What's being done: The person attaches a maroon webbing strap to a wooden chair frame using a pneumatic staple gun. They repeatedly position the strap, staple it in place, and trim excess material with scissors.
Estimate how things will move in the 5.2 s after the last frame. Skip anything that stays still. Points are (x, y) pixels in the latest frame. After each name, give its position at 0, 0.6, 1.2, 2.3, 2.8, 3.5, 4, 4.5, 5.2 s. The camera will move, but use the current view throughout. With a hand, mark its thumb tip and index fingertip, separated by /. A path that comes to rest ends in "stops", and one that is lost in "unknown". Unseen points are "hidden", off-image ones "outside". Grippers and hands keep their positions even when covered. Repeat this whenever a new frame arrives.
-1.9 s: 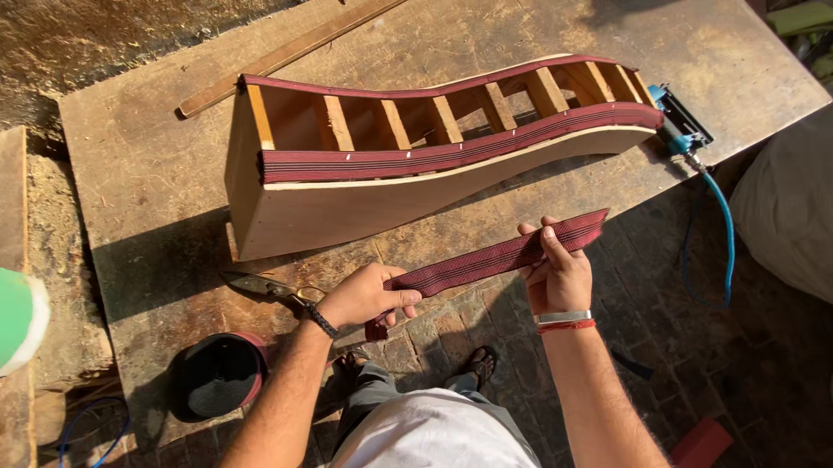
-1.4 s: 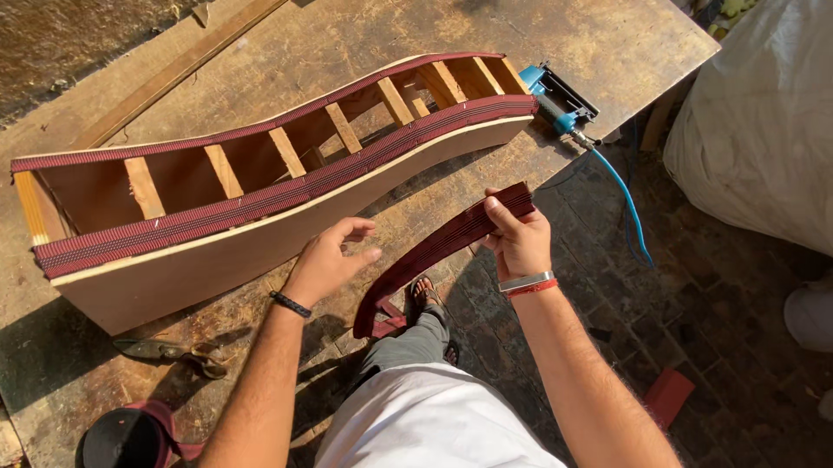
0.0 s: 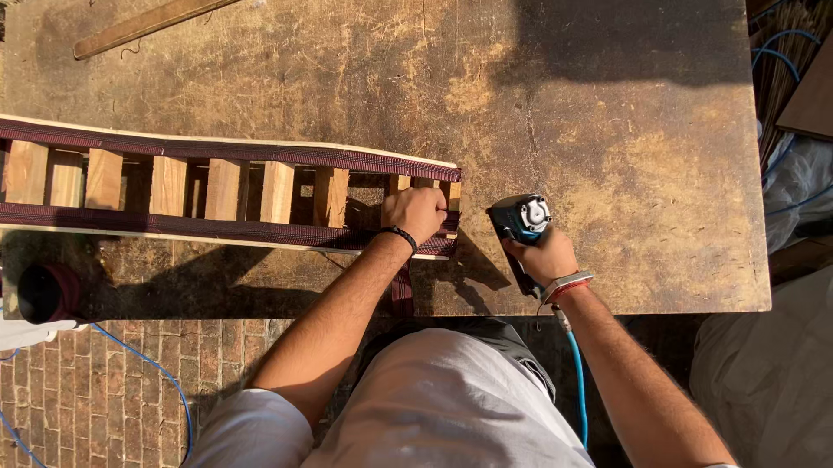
blue pneumatic staple gun: (523, 227) (504, 226) (508, 236) (371, 147) (354, 121) (490, 150) (486, 156) (159, 115) (101, 118)
maroon webbing strap: (404, 286) (450, 230) (454, 231) (373, 224) (286, 219) (251, 176) (327, 183) (353, 180) (406, 170)
left hand: (443, 214)/(442, 210) (434, 219)/(442, 218) (443, 213)/(449, 216) (332, 230)/(320, 228) (215, 217)/(170, 232) (110, 112)/(108, 141) (191, 122)/(185, 122) (250, 119)/(239, 98) (303, 127)/(309, 123)
right hand: (502, 245)/(529, 230) (499, 246)/(525, 244) (506, 260)/(527, 253) (387, 170)/(397, 150) (375, 143)/(400, 123) (507, 176)/(528, 162) (515, 189)/(538, 181) (249, 126)/(272, 110) (194, 119)/(212, 105)

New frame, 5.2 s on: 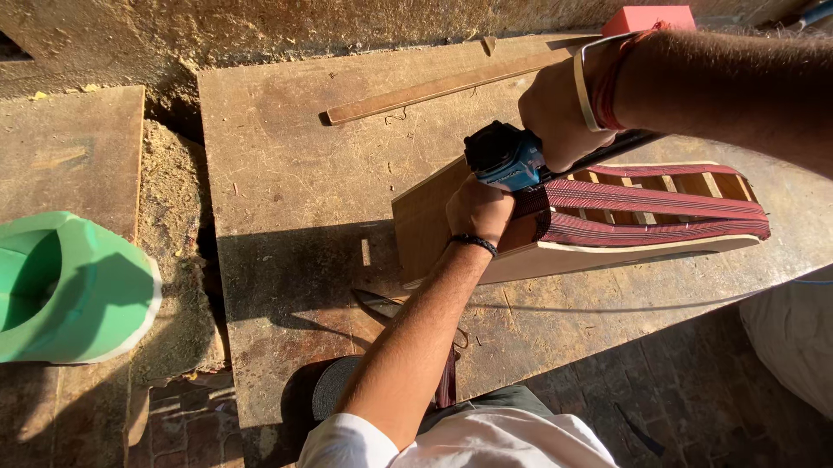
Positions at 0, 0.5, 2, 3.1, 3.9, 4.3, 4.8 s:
blue pneumatic staple gun: (510, 157) (516, 177) (542, 317) stops
large metal scissors: hidden hidden (338, 312) (599, 302) (564, 239) (436, 323) (366, 307)
maroon webbing strap: (638, 200) (646, 201) (591, 189) (638, 206) (643, 205) (623, 214) (623, 214)
maroon webbing strap: hidden hidden (410, 323) (443, 334) (446, 344) (353, 311) (335, 377)
left hand: (501, 184)/(494, 183) (506, 180)/(485, 157) (306, 286)/(305, 294) (475, 214)/(484, 207) (463, 218)/(464, 215) (310, 254)/(315, 244) (304, 301)/(310, 290)
right hand: (566, 158)/(591, 144) (569, 186)/(589, 170) (494, 330)/(483, 319) (601, 364)/(567, 414) (532, 289)/(536, 330) (438, 364)/(461, 380) (405, 340)/(404, 332)

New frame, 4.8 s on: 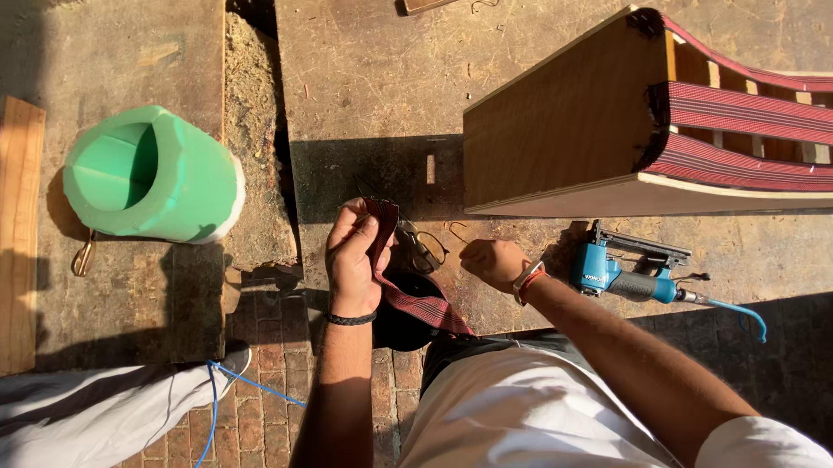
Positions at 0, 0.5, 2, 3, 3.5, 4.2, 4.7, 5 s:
blue pneumatic staple gun: (625, 270) (635, 272) outside outside outside outside outside outside
maroon webbing strap: (397, 289) (470, 242) (627, 196) (626, 198) (635, 193) (649, 216) (613, 188) (641, 198)
left hand: (370, 216)/(376, 205) (523, 170)/(526, 161) (679, 177)/(673, 180) (662, 179)/(671, 187) (681, 173)/(687, 184) (729, 222)/(698, 207) (672, 186)/(640, 189) (665, 234)/(620, 216)
right hand: (468, 264)/(468, 257) (539, 274)/(536, 235) (802, 221)/(796, 210) (757, 205)/(752, 195) (760, 214)/(761, 203) (750, 210)/(757, 205) (780, 149)/(786, 147) (705, 109)/(702, 97)

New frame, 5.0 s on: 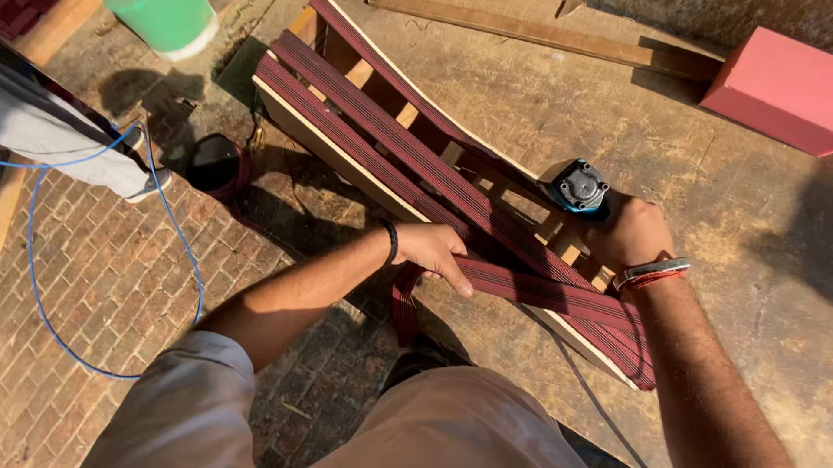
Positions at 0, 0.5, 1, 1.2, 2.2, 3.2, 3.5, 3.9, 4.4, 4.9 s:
blue pneumatic staple gun: (579, 194) (551, 182) (578, 204) (601, 221) (625, 232) outside outside outside (329, 8) (428, 289)
maroon webbing strap: (521, 287) (509, 222) (463, 183) (449, 174) (464, 172) (534, 212) (563, 233) (586, 251) (565, 240) (529, 209)
left hand: (466, 288)/(460, 264) (486, 186)/(440, 183) (406, 107)/(364, 114) (385, 92)/(338, 96) (409, 59)/(406, 67) (497, 87)/(497, 103) (516, 124)/(515, 128) (530, 143)/(524, 144) (524, 114)/(519, 124) (482, 82)/(483, 95)
right hand: (578, 226)/(594, 223) (541, 211)/(586, 188) (576, 238)/(614, 216) (610, 266)/(644, 233) (634, 288)/(650, 255) (501, 100)/(527, 99) (492, 102)/(515, 102) (482, 100)/(509, 105) (487, 126)/(513, 131) (444, 348)/(480, 363)

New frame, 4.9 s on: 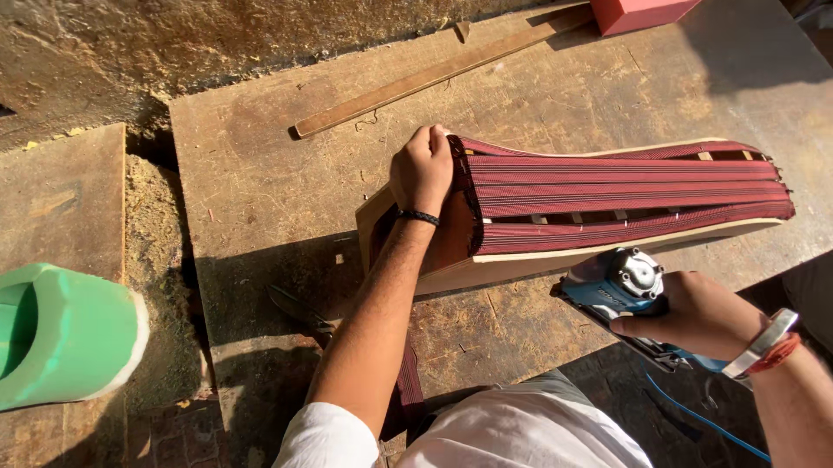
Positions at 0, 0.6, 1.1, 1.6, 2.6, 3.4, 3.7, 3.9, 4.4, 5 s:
blue pneumatic staple gun: (625, 292) (539, 323) (576, 315) stops
maroon webbing strap: (618, 173) (554, 176) (554, 176) (456, 191) (473, 189) (494, 190) (507, 191) (506, 194) (353, 376) (586, 183)
left hand: (437, 126)/(437, 136) (325, 166)/(309, 151) (514, 199)/(495, 171) (564, 175)/(541, 184) (572, 224)/(559, 205) (610, 190)/(597, 193) (613, 181)/(587, 179) (606, 181)/(582, 181) (444, 205)/(435, 216) (600, 211)/(585, 212)
right hand: (620, 327)/(642, 311) (536, 343)/(506, 310) (596, 249)/(589, 235) (594, 178)/(592, 169) (640, 201)/(643, 193) (633, 185)/(638, 184) (630, 172)/(628, 166) (617, 169)/(617, 168) (482, 156)/(474, 147) (622, 203)/(625, 197)

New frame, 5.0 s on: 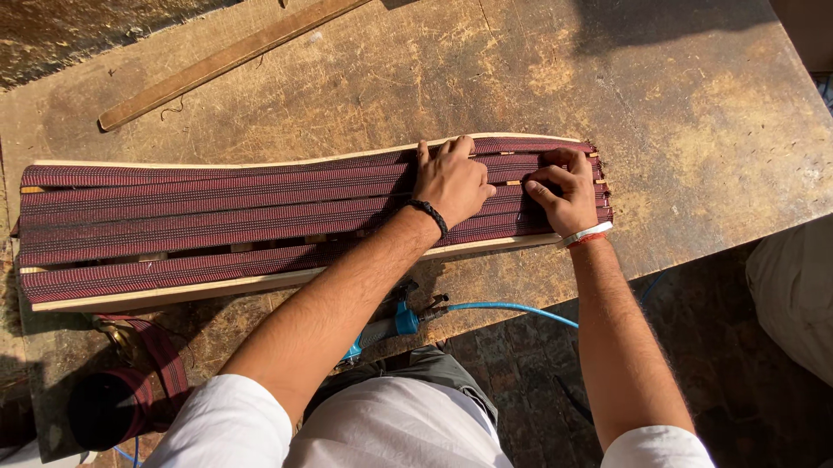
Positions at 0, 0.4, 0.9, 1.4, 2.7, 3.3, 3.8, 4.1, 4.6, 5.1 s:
blue pneumatic staple gun: (392, 322) (392, 322) (392, 322) (392, 322) (392, 322) (392, 322) (437, 290) (432, 299) (444, 254) (329, 130)
maroon webbing strap: (312, 195) (316, 191) (275, 195) stops
left hand: (492, 195)/(476, 195) (500, 177)/(486, 181) (497, 179)/(490, 175) (300, 203)/(253, 159) (321, 185)/(298, 142) (365, 217)/(341, 158) (354, 195)/(338, 144) (349, 184)/(324, 135) (321, 218)/(304, 184) (336, 214)/(312, 183)
right hand: (523, 184)/(530, 177) (524, 174)/(534, 168) (534, 166)/(545, 159) (456, 174)/(478, 127) (328, 190)/(334, 130) (379, 152)/(394, 98) (435, 320)/(446, 275) (452, 313)/(430, 274) (468, 293)/(465, 270) (397, 169)/(408, 165)

